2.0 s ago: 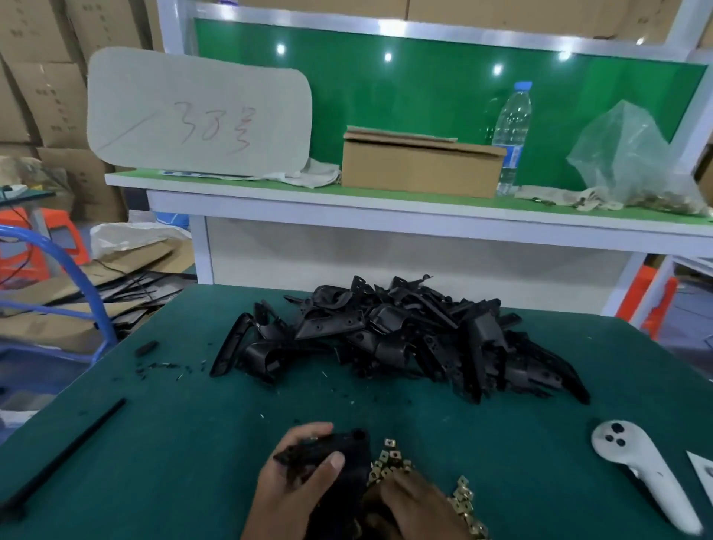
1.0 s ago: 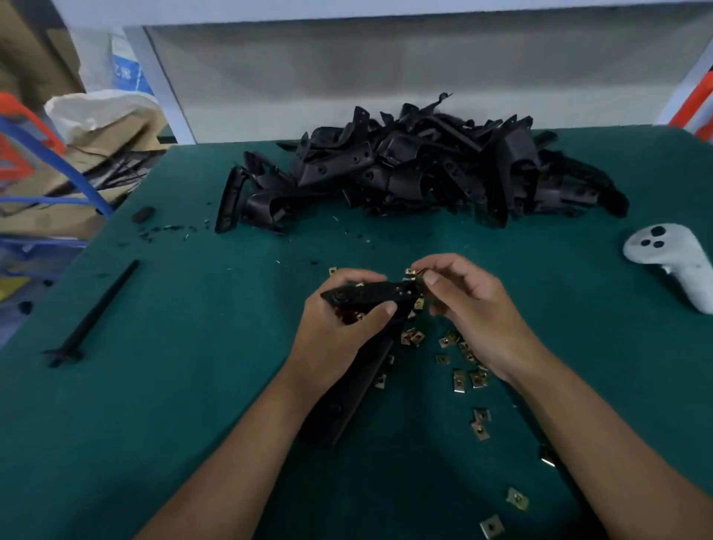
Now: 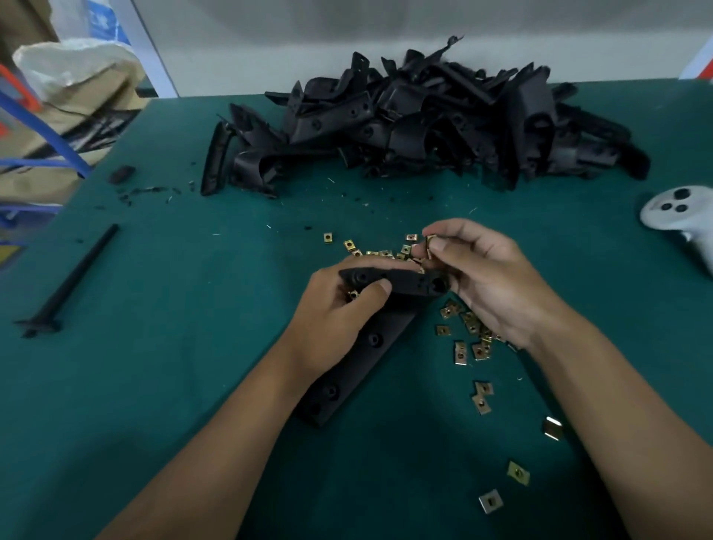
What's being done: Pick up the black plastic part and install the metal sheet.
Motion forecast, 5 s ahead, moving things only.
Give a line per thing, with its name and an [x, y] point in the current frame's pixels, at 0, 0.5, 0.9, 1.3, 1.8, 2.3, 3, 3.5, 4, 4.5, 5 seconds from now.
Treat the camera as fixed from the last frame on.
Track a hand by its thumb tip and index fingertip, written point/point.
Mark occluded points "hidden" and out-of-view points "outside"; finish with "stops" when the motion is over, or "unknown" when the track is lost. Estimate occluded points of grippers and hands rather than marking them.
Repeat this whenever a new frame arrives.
black angled plastic part: [377, 337] [383, 336] [382, 333] [382, 329] [379, 318] [378, 317] [385, 326] [388, 332] [386, 336] [383, 330] [376, 327]
small brass metal clip: [429, 244] [426, 247] [417, 264] [445, 245] [464, 230] [466, 222] [451, 224] [409, 259] [405, 264] [398, 277] [419, 374]
left hand: [384, 281]/[409, 268] [415, 296]/[414, 266] [414, 291]/[411, 264] [410, 286]/[407, 255] [392, 263]/[378, 232] [393, 263]/[381, 236] [412, 283]/[393, 250] [416, 292]/[394, 257] [416, 299]/[393, 267] [412, 287]/[385, 260] [403, 273]/[372, 254]
right hand: [430, 248]/[422, 233] [430, 253]/[426, 238] [424, 258]/[408, 247] [445, 239]/[433, 236] [467, 219]/[473, 220] [468, 211]/[467, 227] [453, 225]/[447, 224] [416, 256]/[408, 246] [413, 267]/[409, 263] [404, 270]/[395, 275] [392, 290]/[413, 290]

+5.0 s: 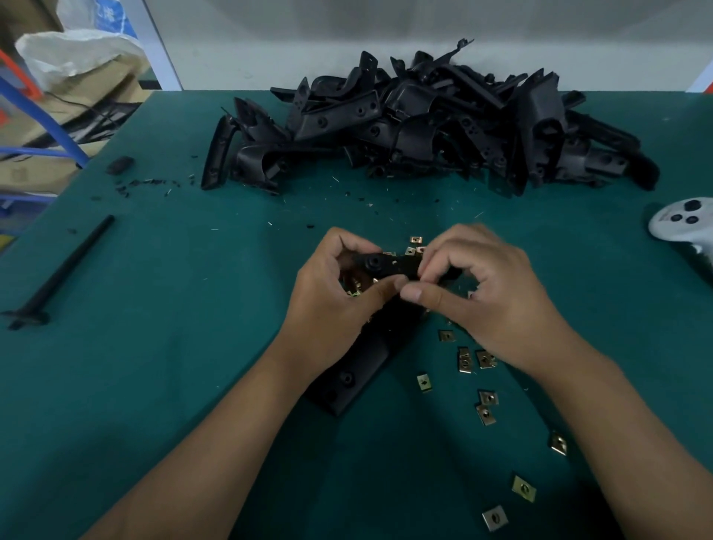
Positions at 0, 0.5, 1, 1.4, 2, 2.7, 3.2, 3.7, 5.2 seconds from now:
black angled plastic part: [379, 331] [378, 324] [389, 336] [391, 335] [392, 336] [393, 337] [394, 342] [396, 345] [388, 323]
small brass metal clip: [424, 382] [441, 308] [457, 242] [489, 264] [466, 241] [450, 249] [424, 269] [422, 273] [396, 259]
left hand: [409, 276]/[378, 255] [396, 269]/[366, 249] [421, 291]/[401, 261] [421, 292]/[401, 262] [420, 293]/[400, 264] [422, 294]/[401, 264] [426, 303]/[409, 269] [431, 305]/[412, 270] [409, 275]/[404, 247]
right hand: [398, 293]/[420, 294] [403, 326]/[402, 335] [459, 232]/[436, 235] [483, 230]/[468, 236] [467, 230]/[439, 236] [449, 247]/[437, 242] [433, 267]/[424, 260] [432, 269]/[420, 266] [460, 265]/[441, 236]

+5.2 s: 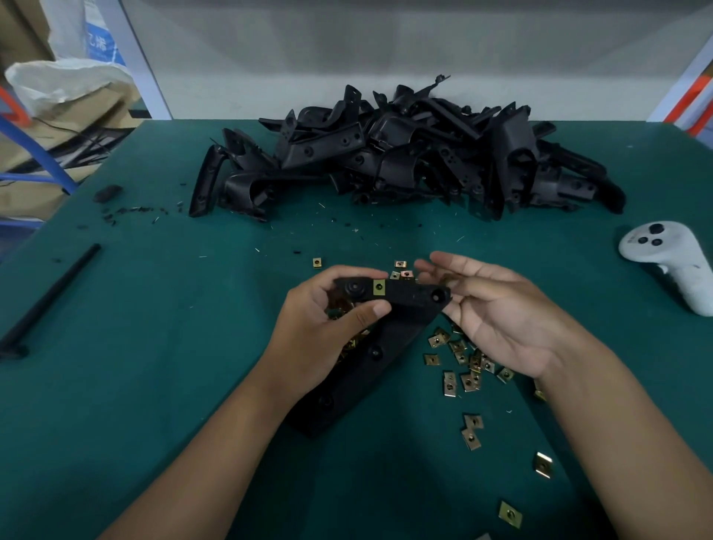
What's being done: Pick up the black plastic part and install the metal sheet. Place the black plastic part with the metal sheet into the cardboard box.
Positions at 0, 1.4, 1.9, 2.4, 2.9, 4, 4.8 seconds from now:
black angled plastic part: [372, 350] [373, 353] [374, 354] [372, 355] [364, 347] outside hidden
small brass metal clip: [379, 287] [382, 293] [385, 295] [382, 294] [369, 282] outside hidden
small brass metal clip: hidden [423, 281] [421, 286] [422, 293] [410, 283] outside hidden
left hand: [392, 302]/[387, 275] [390, 311]/[384, 288] [392, 309]/[388, 284] [389, 307]/[385, 285] [382, 293]/[371, 274] outside [645, 445]/[659, 433]
right hand: [442, 290]/[423, 262] [434, 279]/[419, 268] [430, 283]/[416, 274] [424, 288]/[409, 281] [405, 304]/[399, 271] outside outside/[557, 392]

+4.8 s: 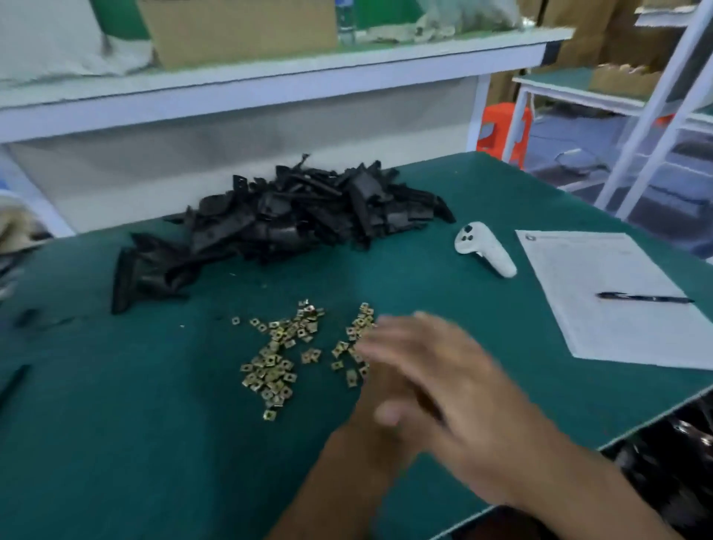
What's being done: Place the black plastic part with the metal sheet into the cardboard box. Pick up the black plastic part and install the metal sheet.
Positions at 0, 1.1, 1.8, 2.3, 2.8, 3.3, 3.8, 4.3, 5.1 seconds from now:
black angled plastic part: hidden [268, 191] [248, 363] [257, 370] [265, 368] [271, 367] [255, 377] stops
small brass metal clip: hidden hidden hidden hidden [304, 305] [303, 304] [282, 327] [296, 300] [294, 311]
left hand: [444, 364]/[452, 355] [191, 315]/[228, 330] [270, 336]/[254, 313] [276, 338]/[263, 321] [280, 339]/[269, 320] [286, 340]/[275, 313] [275, 333]/[279, 333] [262, 320]/[264, 329] [269, 328]/[276, 324]
right hand: [374, 394]/[353, 343] [284, 202]/[285, 208] [289, 319]/[286, 316] [309, 320]/[298, 319] [308, 307]/[291, 295] [301, 308]/[298, 309] [277, 333]/[280, 317] [301, 301]/[295, 295] [295, 314]/[286, 311]

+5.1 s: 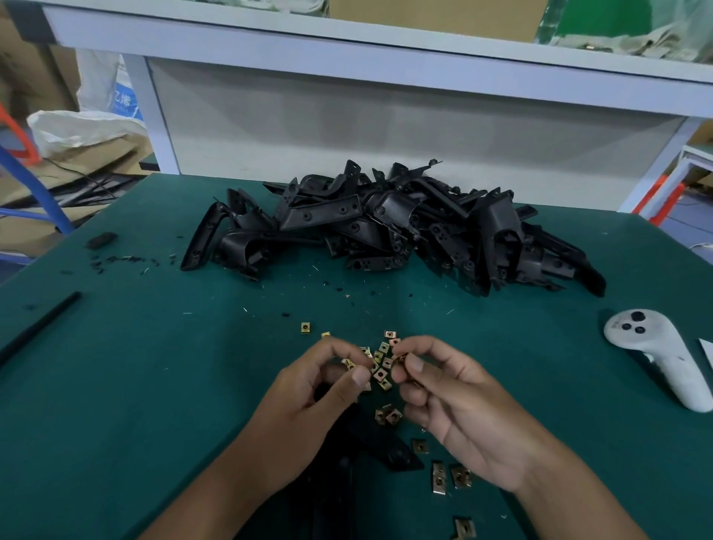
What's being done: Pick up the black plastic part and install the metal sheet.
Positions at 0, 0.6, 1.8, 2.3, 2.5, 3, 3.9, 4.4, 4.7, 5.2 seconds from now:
black angled plastic part: [340, 457] [387, 456] [389, 467] [387, 468] [390, 465] [375, 453] [379, 456] [379, 464] [377, 465] [382, 472]
small brass metal clip: [401, 359] [400, 369] [392, 390] [386, 403] [383, 400] [355, 376] [358, 385] [353, 389] [355, 390] [358, 394]
small brass metal clip: hidden hidden hidden hidden hidden [427, 346] [426, 349] [405, 363] [403, 380] [409, 390]
left hand: [366, 374]/[369, 365] [388, 419]/[373, 379] [396, 430]/[385, 383] [393, 424]/[390, 380] [390, 420]/[389, 381] [386, 403]/[375, 360] [385, 412]/[388, 372] [390, 422]/[387, 380] [392, 424]/[390, 381] [393, 428]/[391, 385]
right hand: [402, 363]/[389, 354] [404, 371]/[386, 354] [400, 388]/[390, 377] [400, 381]/[381, 381] [405, 374]/[383, 378] [431, 352]/[419, 332] [429, 348]/[412, 353] [406, 367]/[399, 365] [404, 375]/[401, 387] [408, 384]/[405, 398]

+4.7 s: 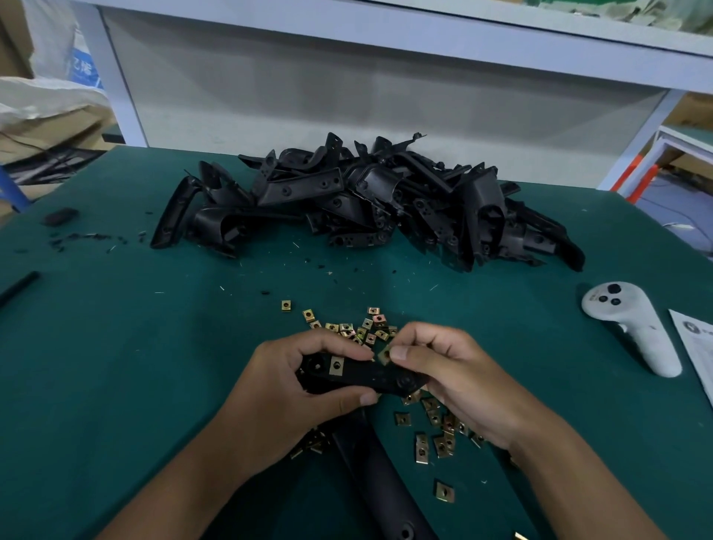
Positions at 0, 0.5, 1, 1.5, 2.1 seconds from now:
black angled plastic part: [359, 438] [364, 444] [363, 443] [364, 446] [364, 455]

